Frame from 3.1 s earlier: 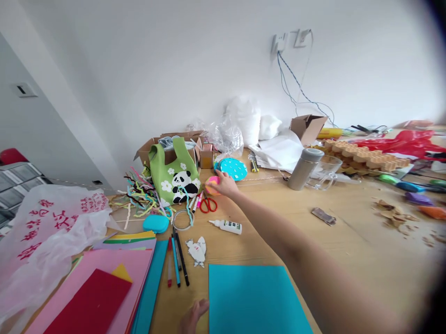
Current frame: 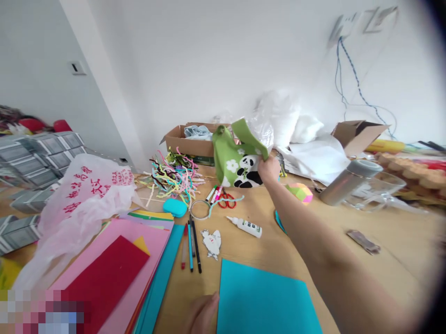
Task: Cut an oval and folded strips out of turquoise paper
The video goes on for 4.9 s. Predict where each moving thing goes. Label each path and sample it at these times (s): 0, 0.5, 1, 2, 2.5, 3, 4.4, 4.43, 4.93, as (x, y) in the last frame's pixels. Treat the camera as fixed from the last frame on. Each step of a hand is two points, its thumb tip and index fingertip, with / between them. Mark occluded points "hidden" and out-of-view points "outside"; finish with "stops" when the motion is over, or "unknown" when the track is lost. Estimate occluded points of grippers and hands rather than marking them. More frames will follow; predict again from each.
turquoise paper sheet with glued oval: (265, 302) (265, 302) (265, 302) (265, 302) (265, 302) (265, 302) (254, 307) (254, 307) (242, 307)
red-handled scissors: (225, 199) (222, 200) (235, 205) outside outside outside outside outside outside
green panda bag: (240, 158) (244, 169) stops
light blue twisted cord: (210, 210) (210, 210) (210, 210) (204, 272) (214, 312) (216, 313) (193, 325) stops
right hand: (260, 157)/(262, 159) (222, 202)/(225, 197) (242, 209)/(241, 207) outside unknown

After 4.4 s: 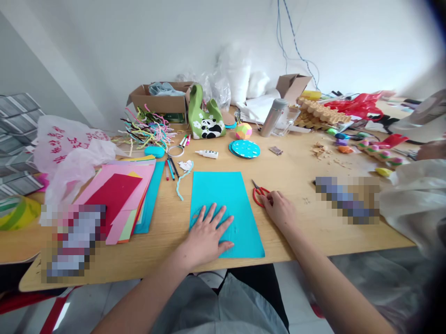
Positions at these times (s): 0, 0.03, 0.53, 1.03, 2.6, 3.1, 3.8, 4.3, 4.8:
turquoise paper sheet with glued oval: (223, 211) (223, 210) (215, 209) (213, 209) (218, 212) stops
red-handled scissors: (261, 194) (261, 194) (263, 193) (263, 193) (263, 193) (263, 193) (259, 192) (265, 206) (275, 244)
left hand: (232, 243)/(233, 217) (233, 243)/(233, 217) (227, 230)/(224, 208) (227, 233)/(224, 206) unknown
right hand: (261, 194)/(266, 202) (261, 195)/(266, 202) (239, 216)/(241, 193) (221, 232)/(222, 201) unknown

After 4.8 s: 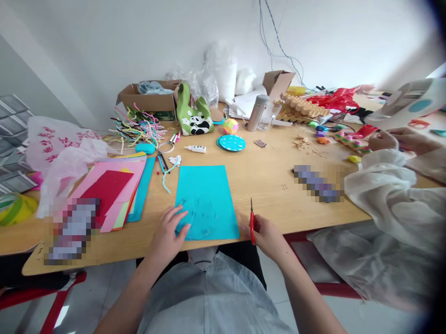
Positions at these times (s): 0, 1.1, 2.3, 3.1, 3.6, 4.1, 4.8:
turquoise paper sheet with glued oval: (205, 201) (217, 214) (204, 180) (189, 180) (210, 176) (168, 146) (167, 158)
red-handled scissors: (252, 224) (251, 256) (290, 193) (273, 133) (298, 89) (236, 146) (216, 164)
left hand: (188, 224)/(189, 215) (225, 278)/(227, 253) (182, 188)/(185, 170) (157, 192)/(161, 178) (180, 190)/(182, 172) (161, 155)/(154, 144) (165, 162)/(157, 152)
right hand: (243, 226)/(252, 230) (229, 246)/(236, 240) (270, 187)/(273, 186) (295, 148)/(250, 136) (241, 108)/(247, 100) (228, 136)/(227, 137) (205, 159)/(203, 162)

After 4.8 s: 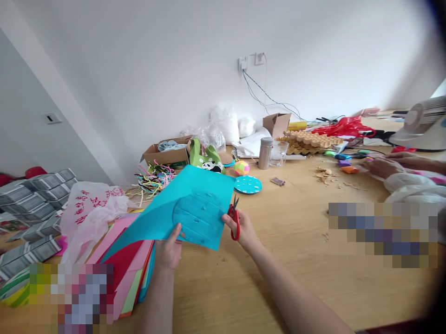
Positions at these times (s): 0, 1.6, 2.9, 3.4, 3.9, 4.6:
turquoise paper sheet with glued oval: (183, 212) (168, 203) hidden (174, 206) stops
red-handled scissors: (234, 219) (226, 232) (225, 230) stops
left hand: (181, 222)/(172, 209) (181, 221)/(178, 222) unknown
right hand: (221, 215)/(220, 216) (214, 223)/(220, 241) (213, 222)/(222, 236) (214, 220)/(223, 234) stops

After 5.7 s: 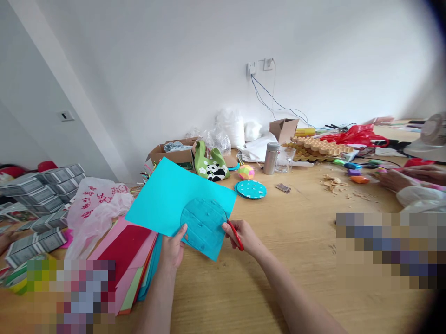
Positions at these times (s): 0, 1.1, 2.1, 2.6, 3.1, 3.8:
red-handled scissors: (233, 232) (236, 232) (238, 232) (238, 231) (241, 232) (244, 232)
left hand: (188, 223)/(181, 214) (188, 224)/(182, 214) (188, 224)/(184, 214) (190, 225)/(185, 217) (189, 225)/(186, 218) (190, 226)/(186, 223)
right hand: (220, 223)/(229, 238) (221, 223)/(231, 239) (224, 220)/(234, 239) (223, 221)/(234, 238) (227, 225)/(238, 241) (226, 229)/(239, 241)

